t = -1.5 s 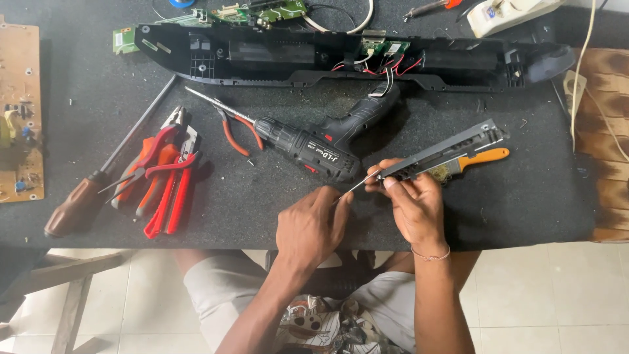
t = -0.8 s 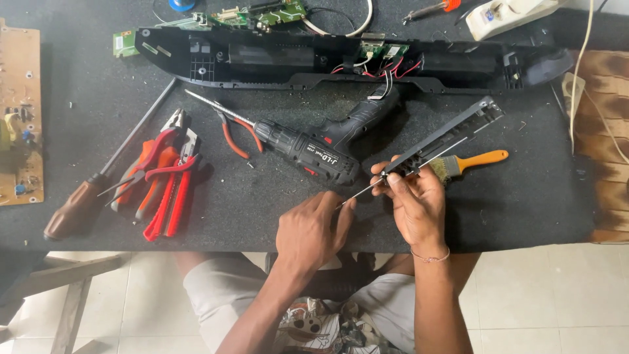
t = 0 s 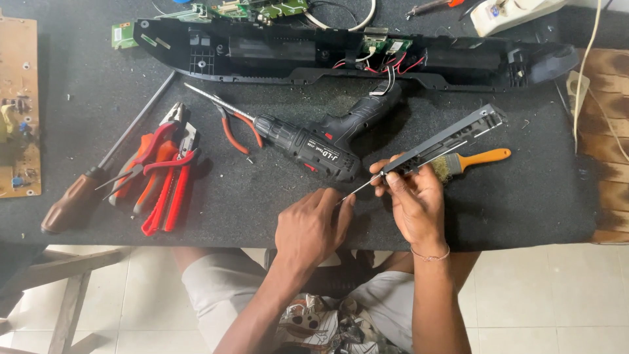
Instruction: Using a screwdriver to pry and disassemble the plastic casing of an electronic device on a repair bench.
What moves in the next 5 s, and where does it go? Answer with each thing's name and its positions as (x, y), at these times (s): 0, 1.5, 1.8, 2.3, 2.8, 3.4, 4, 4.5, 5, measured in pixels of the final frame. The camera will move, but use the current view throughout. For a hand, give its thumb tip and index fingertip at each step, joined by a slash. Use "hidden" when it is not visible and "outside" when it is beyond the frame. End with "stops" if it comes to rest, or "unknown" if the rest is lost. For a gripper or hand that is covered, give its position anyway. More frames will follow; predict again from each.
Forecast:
narrow black plastic casing piece: (442, 144) (407, 149) (407, 151) (415, 147) (427, 142) (429, 132) (421, 131) (421, 129) (431, 131)
small red-handled screwdriver: (350, 195) (346, 190) (351, 192) (355, 193) (350, 190) (355, 191) (324, 192) (252, 159) (243, 166)
left hand: (350, 198)/(336, 205) (336, 192)/(332, 200) (341, 195)/(338, 202) (347, 199)/(340, 204) (342, 199)/(337, 199) (347, 201)/(338, 202) (313, 204)/(305, 207) (241, 177)/(227, 158) (238, 173)/(223, 153)
right hand: (389, 176)/(393, 160) (378, 183)/(375, 171) (378, 181)/(374, 172) (380, 183)/(375, 173) (384, 182)/(381, 168) (395, 180)/(391, 156) (394, 181)/(387, 157) (390, 177)/(386, 158) (400, 175)/(393, 153)

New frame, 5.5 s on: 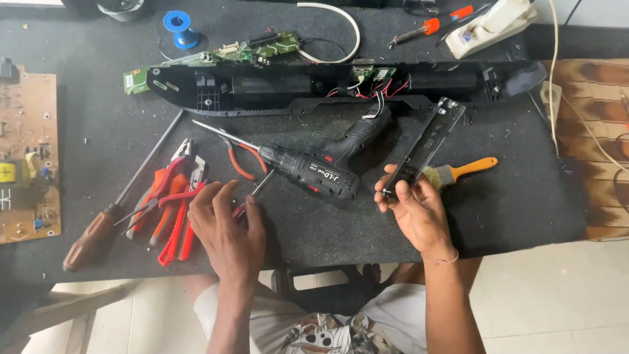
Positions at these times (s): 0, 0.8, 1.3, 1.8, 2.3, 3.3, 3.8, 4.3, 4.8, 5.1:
narrow black plastic casing piece: (425, 146) (409, 155) (403, 157) (400, 158) (402, 158) (420, 166) (419, 168) (429, 169) (434, 174) (432, 174)
red utility knife: (189, 211) (189, 211) (189, 211) (189, 211) (191, 223) (367, 269) (372, 233) (383, 240) (387, 233) (393, 230)
left hand: (248, 199)/(234, 181) (252, 203)/(240, 188) (251, 201)/(241, 193) (197, 230)/(187, 218) (187, 242)/(183, 225) (359, 266)/(364, 271) (386, 235)/(379, 235) (398, 234)/(395, 234) (403, 227)/(397, 227) (411, 230)/(394, 229)
right hand: (400, 184)/(388, 168) (389, 194)/(383, 168) (418, 180)/(400, 185) (422, 177)/(388, 187) (408, 182)/(387, 166) (428, 176)/(399, 172) (429, 178)/(402, 173) (427, 174)/(419, 173) (430, 175)/(432, 176) (428, 176)/(431, 176)

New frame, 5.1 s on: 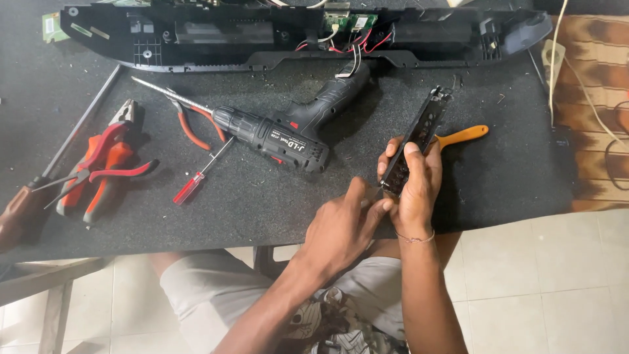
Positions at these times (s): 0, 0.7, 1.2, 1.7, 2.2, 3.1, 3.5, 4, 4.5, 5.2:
red utility knife: (368, 204) (367, 199) (368, 198) (368, 195) (373, 193) (376, 190) (376, 190) (375, 192) stops
left hand: (386, 205)/(368, 203) (391, 199)/(366, 206) (391, 198)/(367, 202) (390, 194)/(365, 202) (393, 195)/(367, 201) (389, 195)/(370, 202) (390, 195)/(370, 200) (392, 197)/(368, 202) (387, 191)/(366, 200) (392, 197)/(365, 199)

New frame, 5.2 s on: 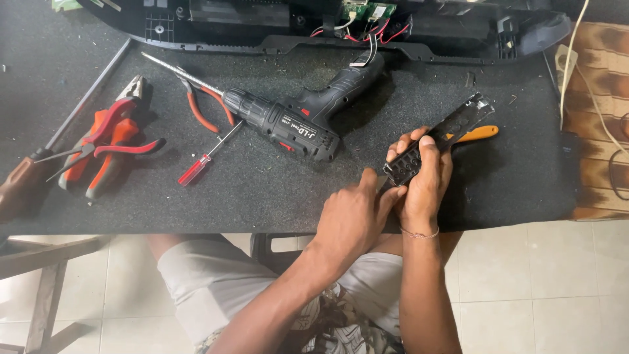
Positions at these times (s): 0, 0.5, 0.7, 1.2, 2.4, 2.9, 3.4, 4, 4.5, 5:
narrow black plastic casing piece: (438, 139) (438, 139) (438, 138) (436, 139) (435, 137) (437, 137) (436, 137) (434, 135) (420, 144) (418, 155)
red utility knife: (381, 187) (382, 186) (383, 186) (380, 186) (384, 184) (386, 184) (383, 186) (385, 186) (381, 198) (395, 203)
left hand: (401, 192)/(372, 193) (399, 192)/(375, 192) (399, 190)/(376, 192) (399, 192)/(373, 191) (400, 190)/(380, 194) (402, 191)/(378, 193) (404, 191)/(376, 189) (402, 192)/(376, 191) (397, 203)/(377, 203) (415, 218)/(381, 209)
right hand: (424, 137)/(414, 135) (423, 136)/(414, 135) (423, 136)/(415, 135) (422, 136)/(414, 135) (419, 135)/(411, 134) (421, 135)/(412, 136) (423, 136)/(413, 134) (420, 134)/(411, 134) (416, 141)/(417, 122) (414, 152)/(412, 138)

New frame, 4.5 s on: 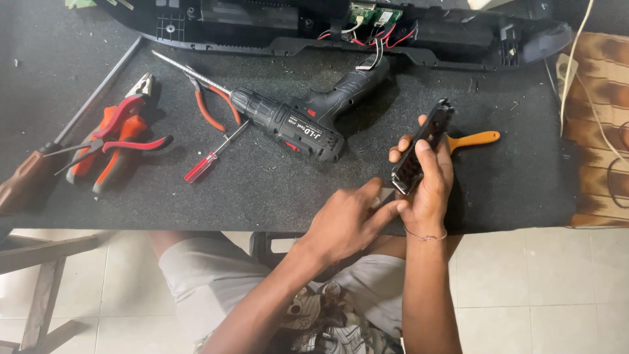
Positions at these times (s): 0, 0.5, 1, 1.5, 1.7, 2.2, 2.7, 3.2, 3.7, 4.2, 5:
narrow black plastic casing piece: (423, 147) (421, 157) (401, 164) (382, 178) (379, 182) (377, 184) stops
red utility knife: (383, 200) (398, 204) (379, 203) (361, 202) (354, 201) (346, 204) stops
left hand: (400, 204)/(379, 204) (417, 219)/(383, 210) (403, 221)/(367, 214) (383, 223)/(356, 213) (368, 223)/(345, 213) (364, 226)/(338, 216) (368, 228)/(344, 217) (369, 228)/(343, 215) (368, 227)/(341, 217) (362, 228)/(337, 215) (366, 227)/(341, 218)
right hand: (419, 144)/(421, 125) (417, 154)/(416, 141) (400, 153)/(400, 147) (378, 166)/(377, 152) (373, 169)/(373, 156) (368, 173)/(371, 155) (369, 174)/(373, 153) (367, 175)/(372, 154) stops

